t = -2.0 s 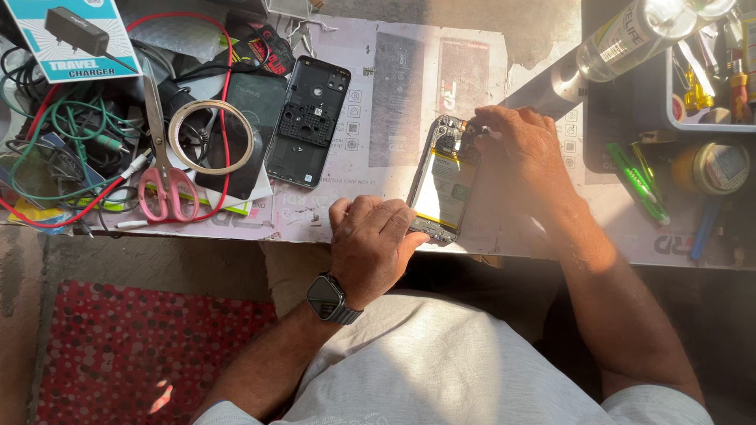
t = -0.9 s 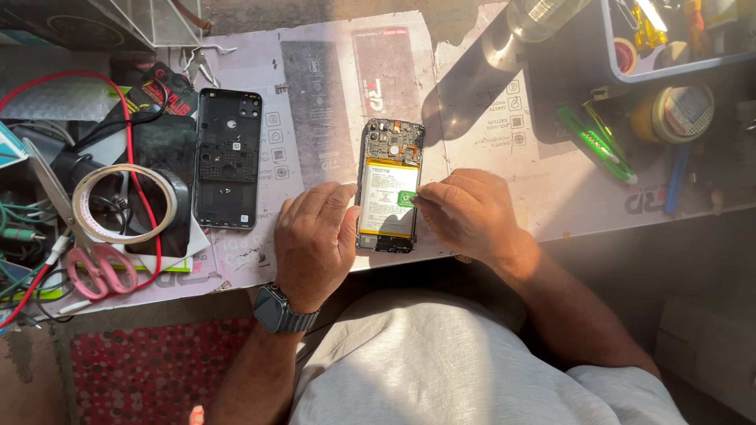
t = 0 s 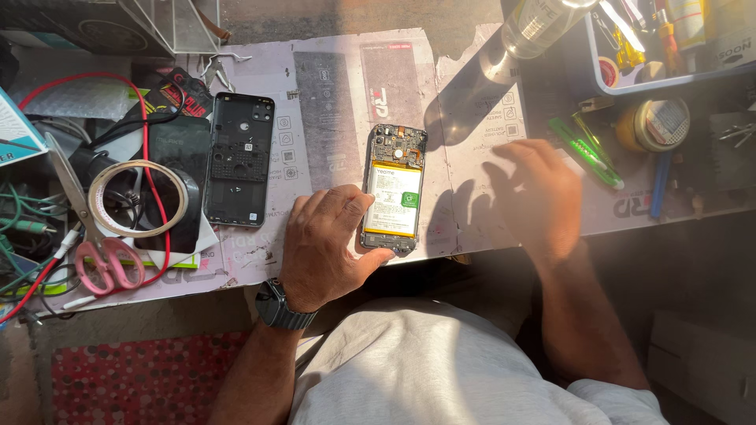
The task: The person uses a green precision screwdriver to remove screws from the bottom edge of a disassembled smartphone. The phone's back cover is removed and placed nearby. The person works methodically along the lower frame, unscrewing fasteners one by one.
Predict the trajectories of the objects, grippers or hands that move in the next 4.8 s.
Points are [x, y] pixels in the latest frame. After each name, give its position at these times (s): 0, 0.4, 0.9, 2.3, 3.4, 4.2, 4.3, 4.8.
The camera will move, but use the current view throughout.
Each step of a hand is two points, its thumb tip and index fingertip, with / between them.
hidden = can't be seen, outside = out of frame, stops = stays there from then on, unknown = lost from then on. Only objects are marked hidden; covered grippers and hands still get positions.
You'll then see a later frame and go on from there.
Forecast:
opened smartphone with exposed battery: [393, 189] [400, 187] [394, 188] [396, 214] [385, 192] [386, 184] stops
green precision screwdriver: [589, 135] [593, 128] [595, 123] [425, 172] [453, 125] [482, 105] [479, 104] [472, 104]
left hand: [391, 258]/[370, 201] [396, 255]/[377, 195] [391, 257]/[368, 195] [395, 279]/[371, 221] [379, 261]/[357, 207] [296, 198]/[262, 182] [291, 198]/[265, 194] [289, 202]/[287, 200]
right hand: [489, 169]/[498, 154] [592, 151]/[602, 127] [609, 151]/[617, 136] [423, 173]/[423, 148] [438, 128]/[439, 134] [482, 112]/[465, 118] [477, 106]/[461, 117] [467, 105]/[452, 111]

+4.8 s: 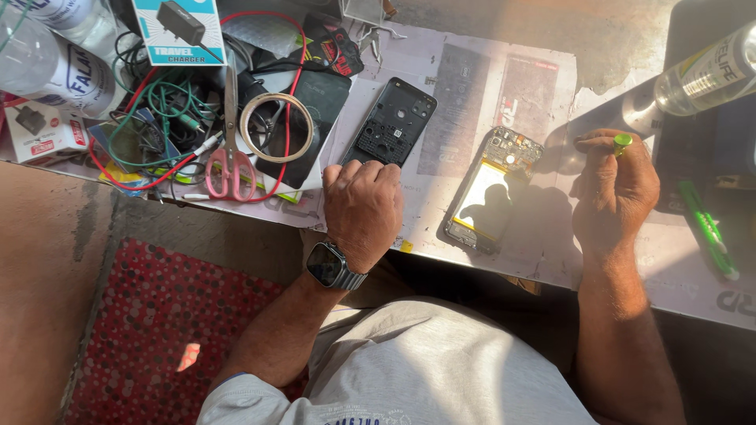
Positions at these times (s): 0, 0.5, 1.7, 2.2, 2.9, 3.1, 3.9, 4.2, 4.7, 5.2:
green precision screwdriver: [619, 146] [545, 203] [510, 219] [510, 221] [577, 219] [576, 213] [487, 218] [486, 218] [470, 217] [548, 203]
left hand: [395, 181]/[394, 179] [465, 271]/[469, 227] [466, 240]/[456, 212] [463, 240]/[457, 212] [414, 194]/[416, 195] [379, 178]/[385, 171] [453, 235]/[448, 205] [454, 236]/[448, 206] [455, 240]/[461, 205] [489, 254]/[465, 179]
right hand: [605, 146]/[582, 147] [541, 199]/[547, 186] [505, 211]/[506, 208] [507, 212]/[508, 208] [614, 210]/[633, 201] [604, 202]/[626, 196] [480, 210]/[477, 205] [480, 208]/[480, 205] [466, 214]/[469, 200] [557, 214]/[587, 172]

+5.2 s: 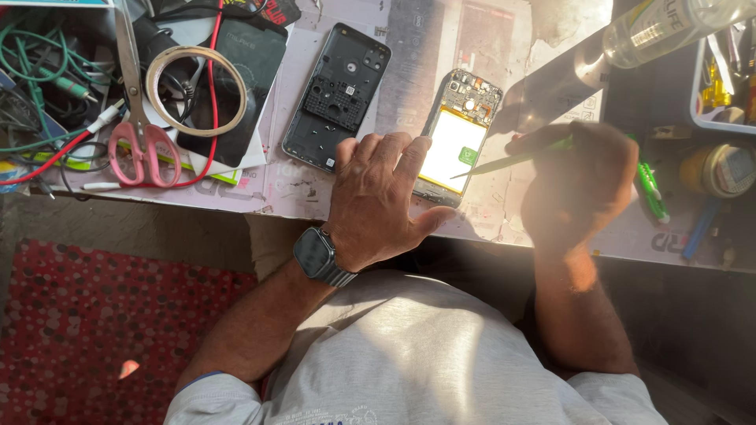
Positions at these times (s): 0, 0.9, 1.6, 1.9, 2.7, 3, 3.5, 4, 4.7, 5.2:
opened smartphone with exposed battery: [458, 137] [446, 79] [414, 100] [404, 112] [451, 142] [444, 148] [440, 148] [439, 147] [439, 137] [440, 137]
green precision screwdriver: [520, 157] [505, 136] [490, 120] [478, 74] [545, 82] [519, 100] [503, 111] [462, 178] [434, 190] [420, 193]
left hand: [455, 216]/[426, 136] [426, 114]/[389, 34] [404, 142]/[360, 57] [399, 155]/[351, 69] [453, 203]/[420, 127] [440, 227]/[422, 155] [432, 227]/[419, 161] [424, 223]/[416, 169] [423, 216]/[415, 162] [420, 217]/[417, 162]
right hand: [530, 168]/[560, 120] [501, 155]/[508, 127] [494, 54]/[463, 79] outside/[456, 28] [577, 35]/[558, 42] [513, 63]/[505, 78] [481, 79]/[481, 75] [466, 161]/[465, 158] [447, 183]/[448, 171] [433, 199]/[435, 188]

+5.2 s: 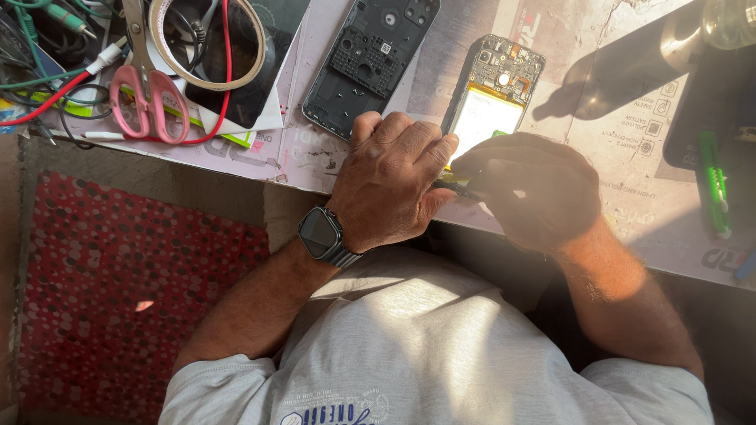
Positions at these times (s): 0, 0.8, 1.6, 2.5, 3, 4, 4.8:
opened smartphone with exposed battery: [490, 114] [503, 123] [504, 117] [513, 111] stops
green precision screwdriver: [456, 177] [446, 203] hidden [458, 197] hidden hidden hidden
left hand: [450, 202]/[456, 140] [450, 201]/[467, 152] [461, 207]/[463, 154] [459, 206]/[464, 149] [457, 205]/[460, 148] [457, 205]/[460, 145] [455, 199]/[463, 141]
right hand: [469, 185]/[474, 173] [454, 222]/[457, 200] [460, 215]/[453, 204] [469, 210]/[460, 191] [461, 215]/[449, 193] [466, 205]/[454, 191] [466, 210]/[455, 191]

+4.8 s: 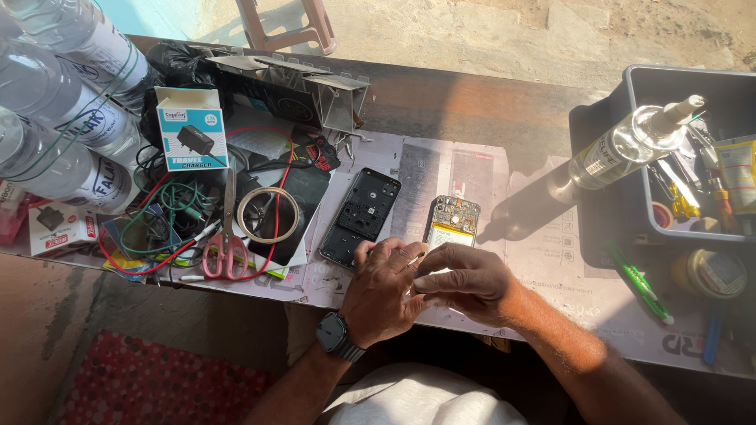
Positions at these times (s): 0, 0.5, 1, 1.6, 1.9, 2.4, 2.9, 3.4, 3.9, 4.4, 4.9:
opened smartphone with exposed battery: [450, 233] [447, 230] [441, 238] [442, 240] stops
green precision screwdriver: hidden hidden [428, 277] [464, 251] [476, 246] [461, 273] [473, 277] [470, 277] [454, 282] stops
left hand: [430, 300]/[427, 257] [427, 294]/[431, 252] [427, 302]/[422, 253] [386, 262]/[385, 259] [347, 244]/[346, 227] [423, 300]/[422, 263] stops
right hand: [431, 300]/[418, 282] [431, 295]/[426, 273] [444, 272]/[438, 265] [482, 237]/[478, 233] [495, 232]/[505, 222] [460, 265]/[462, 263] [477, 273]/[489, 258] [472, 271]/[486, 255] [471, 282]/[472, 273] [464, 278]/[463, 269] [466, 275]/[468, 269]

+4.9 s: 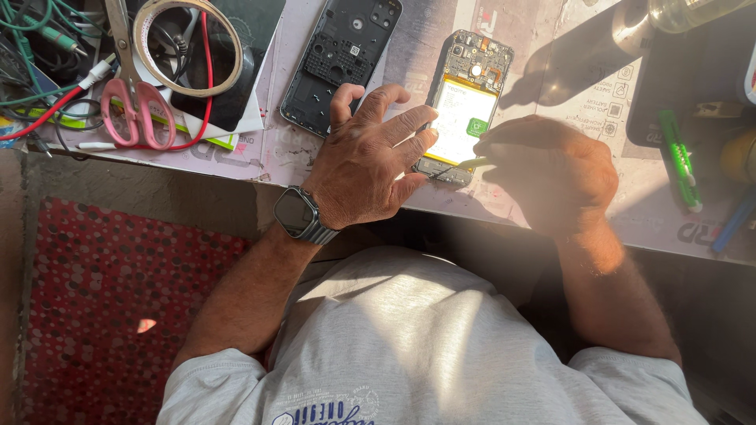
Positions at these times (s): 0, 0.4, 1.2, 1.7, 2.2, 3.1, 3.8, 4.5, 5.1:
green precision screwdriver: [477, 162] [477, 162] [478, 161] [479, 165] [475, 166] [488, 179] [474, 157] [481, 138] [500, 178]
left hand: [423, 185]/[432, 138] [423, 185]/[433, 136] [424, 186]/[433, 136] [423, 184]/[433, 136] [423, 186]/[433, 135] [428, 186]/[437, 137] [423, 185]/[434, 134] [415, 145]/[407, 147] [348, 122]/[352, 94]
right hand: [495, 153]/[501, 145] [492, 158]/[496, 144] [491, 157]/[493, 148] [490, 165]/[494, 151] [490, 158]/[493, 143] [482, 179]/[495, 153] [495, 155]/[483, 143] [501, 123]/[503, 116] [534, 175]/[543, 158]

